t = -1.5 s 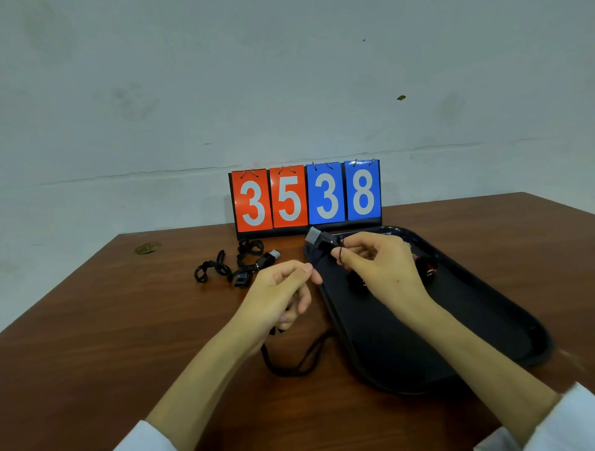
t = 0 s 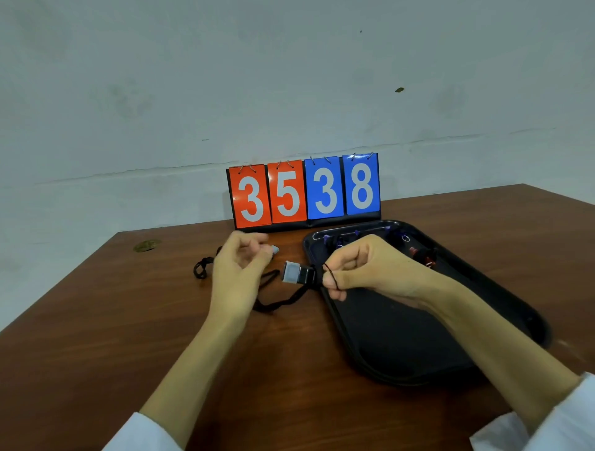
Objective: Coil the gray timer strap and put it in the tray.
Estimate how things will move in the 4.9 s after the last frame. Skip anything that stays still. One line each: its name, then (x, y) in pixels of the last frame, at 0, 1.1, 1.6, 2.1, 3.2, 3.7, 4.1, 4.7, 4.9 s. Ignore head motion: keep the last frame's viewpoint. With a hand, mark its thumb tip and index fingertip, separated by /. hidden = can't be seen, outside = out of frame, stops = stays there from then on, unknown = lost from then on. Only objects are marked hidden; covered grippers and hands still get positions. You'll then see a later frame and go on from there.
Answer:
gray-tipped whistle with black lanyard: (301, 274) (306, 308) (309, 251) (320, 270) (317, 241) (312, 268) (311, 268) (305, 271) (306, 270)
left hand: (266, 249)/(266, 253) (310, 259)/(299, 284) (308, 259)/(312, 299) (311, 262)/(307, 291) (311, 272)/(311, 300) (297, 266)/(305, 256) (299, 266)/(300, 238) (297, 266)/(299, 256) (298, 265)/(300, 263)
right hand: (321, 282)/(319, 283) (322, 304)/(320, 307) (324, 263)/(320, 262) (329, 272)/(328, 270) (329, 251)/(326, 251) (314, 271)/(318, 269) (313, 271)/(317, 268) (310, 280)/(316, 277) (312, 281)/(319, 277)

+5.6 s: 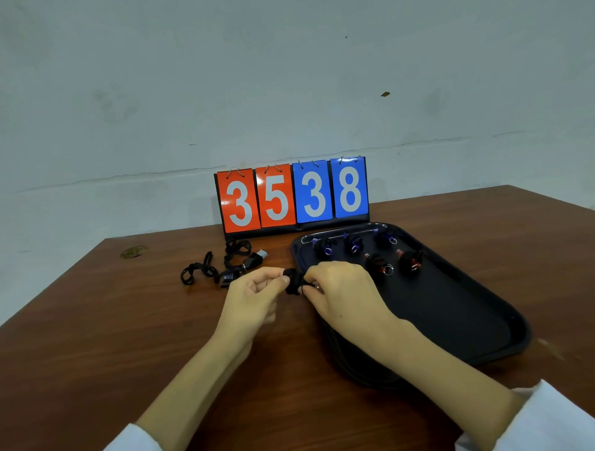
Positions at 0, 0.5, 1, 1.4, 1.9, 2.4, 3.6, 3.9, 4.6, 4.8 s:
gray-tipped whistle with black lanyard: (294, 282) (293, 284) (291, 297) (314, 298) (385, 314) (384, 315) (378, 319) stops
black whistle with black lanyard: (228, 278) (228, 278) (228, 278) (228, 278) (228, 278) (228, 278) (224, 275) (265, 255) (346, 203) (355, 222)
left hand: (284, 276)/(291, 278) (292, 277)/(290, 279) (282, 274)/(289, 280) (307, 274)/(300, 260) (289, 271)/(291, 257) (278, 275)/(283, 262) (214, 286)/(224, 263) (270, 268)/(270, 252) (212, 255)/(223, 263) (179, 255)/(187, 250)
right hand: (302, 290)/(311, 289) (299, 292)/(306, 291) (295, 302)/(302, 298) (325, 291)/(321, 291) (387, 317)/(393, 329) (363, 313)/(373, 280) (233, 276)/(229, 244) (267, 258)/(256, 243) (347, 186)/(338, 185) (340, 206)/(341, 201)

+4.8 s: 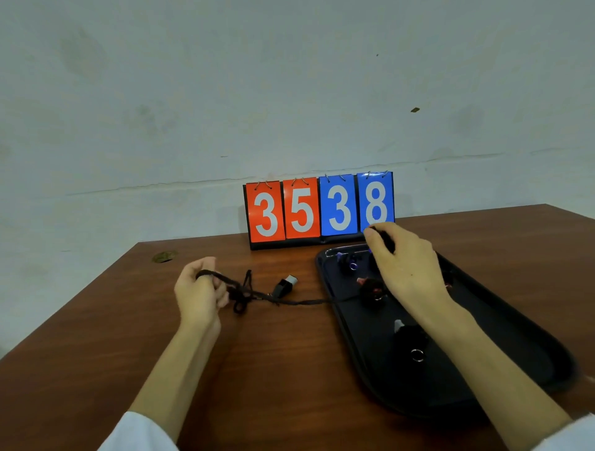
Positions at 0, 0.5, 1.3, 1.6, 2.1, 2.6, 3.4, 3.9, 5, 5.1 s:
black whistle with black lanyard: (385, 240) (352, 230) (413, 216) (416, 226) (325, 237) (363, 221) (318, 265) (339, 269) (335, 251) (342, 250)
left hand: (210, 264)/(218, 259) (311, 301)/(315, 258) (211, 273)/(214, 279) (189, 277)/(188, 281) (298, 282)/(301, 248) (322, 284)/(329, 298) (314, 275)/(329, 291) (331, 284)/(330, 302) (314, 274)/(323, 303) (316, 275)/(324, 303)
right hand: (371, 224)/(371, 219) (337, 232)/(331, 220) (407, 215)/(415, 197) (411, 224)/(414, 206) (330, 241)/(319, 245) (364, 232)/(358, 224) (329, 279)/(327, 281) (347, 277)/(349, 268) (347, 265)/(348, 262) (353, 260)/(357, 256)

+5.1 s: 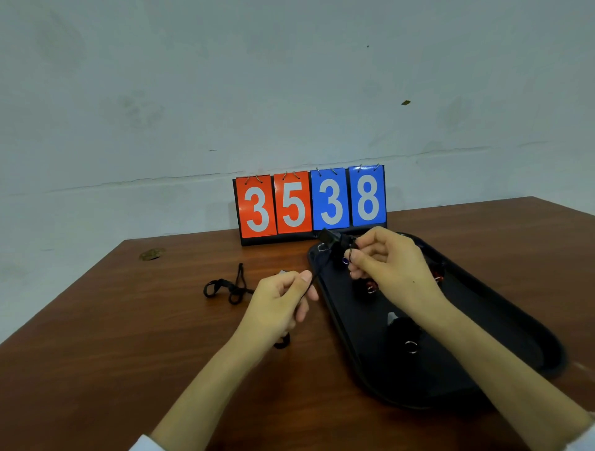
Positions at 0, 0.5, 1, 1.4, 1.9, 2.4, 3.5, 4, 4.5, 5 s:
black whistle with black lanyard: (335, 243) (329, 286) (307, 305) (319, 252) (327, 272) (305, 325) (320, 269) (316, 283) (318, 290) (313, 298)
left hand: (309, 269)/(317, 297) (322, 287)/(321, 306) (311, 268)/(302, 300) (315, 274)/(325, 300) (324, 280)/(325, 304) (317, 281)/(307, 307) (317, 284)/(323, 271) (303, 275)/(304, 267) (312, 282)/(314, 272) (303, 285)/(295, 265)
right hand: (346, 252)/(350, 249) (336, 290)/(336, 284) (326, 307)/(323, 306) (335, 266)/(331, 266) (336, 279)/(337, 273) (323, 323)/(321, 323) (331, 277)/(333, 273) (321, 287)/(326, 277) (322, 297)/(328, 289) (315, 293)/(321, 286)

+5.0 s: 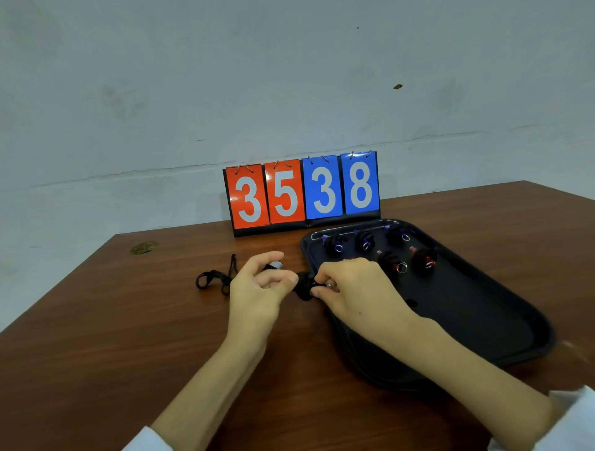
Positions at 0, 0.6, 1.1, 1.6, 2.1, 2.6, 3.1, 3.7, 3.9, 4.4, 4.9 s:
black whistle with black lanyard: (305, 285) (310, 285) (297, 288) (430, 281) (449, 316) (448, 307) stops
gray-tipped whistle with black lanyard: (273, 267) (273, 267) (273, 267) (273, 267) (273, 267) (273, 267) (272, 257) (271, 245) (307, 228) (368, 195) (330, 202)
left hand: (295, 273)/(286, 253) (302, 276)/(310, 268) (292, 266)/(297, 266) (298, 274)/(305, 267) (278, 276)/(289, 272) (259, 269)/(268, 263) (276, 284)/(268, 259) (272, 265)/(267, 244) (280, 280)/(278, 231) (208, 260)/(212, 261) (284, 287)/(289, 245)
right hand: (307, 281)/(313, 274) (310, 282)/(314, 276) (307, 290)/(310, 290) (439, 286)/(437, 279) (448, 309)/(450, 308) (452, 287)/(471, 315) (265, 259)/(276, 266) (258, 259)/(260, 260) (296, 232)/(288, 235) (364, 202)/(372, 201) (317, 218)/(315, 211)

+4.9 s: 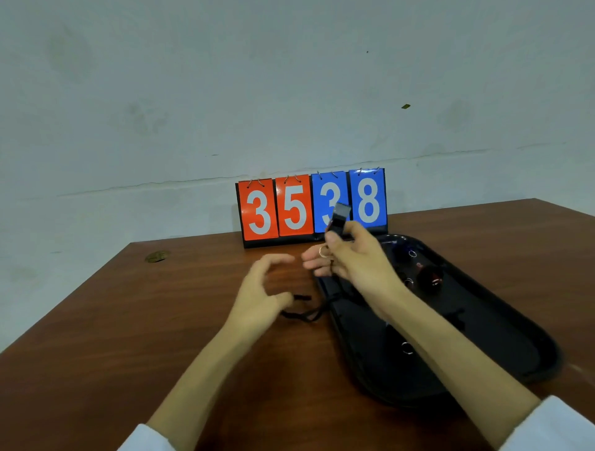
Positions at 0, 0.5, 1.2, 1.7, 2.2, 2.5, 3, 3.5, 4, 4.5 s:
gray-tipped whistle with black lanyard: (338, 219) (384, 208) (347, 215) (366, 216) (311, 296) (313, 260) (319, 286) (294, 318) (324, 262) (325, 291)
left hand: (291, 300)/(298, 259) (295, 272)/(299, 283) (273, 275)/(276, 254) (311, 286)/(313, 297) (300, 272)/(308, 271) (302, 267)/(315, 288) (326, 290)/(328, 311) (311, 279)/(297, 308) (314, 286)/(311, 297) (324, 298)/(320, 299)
right hand: (325, 234)/(323, 227) (367, 215)/(358, 213) (336, 229)/(327, 227) (357, 228)/(349, 228) (326, 304)/(316, 289) (320, 277)/(320, 271) (330, 290)/(328, 281) (311, 329)/(305, 324) (332, 276)/(337, 270) (327, 294)/(326, 287)

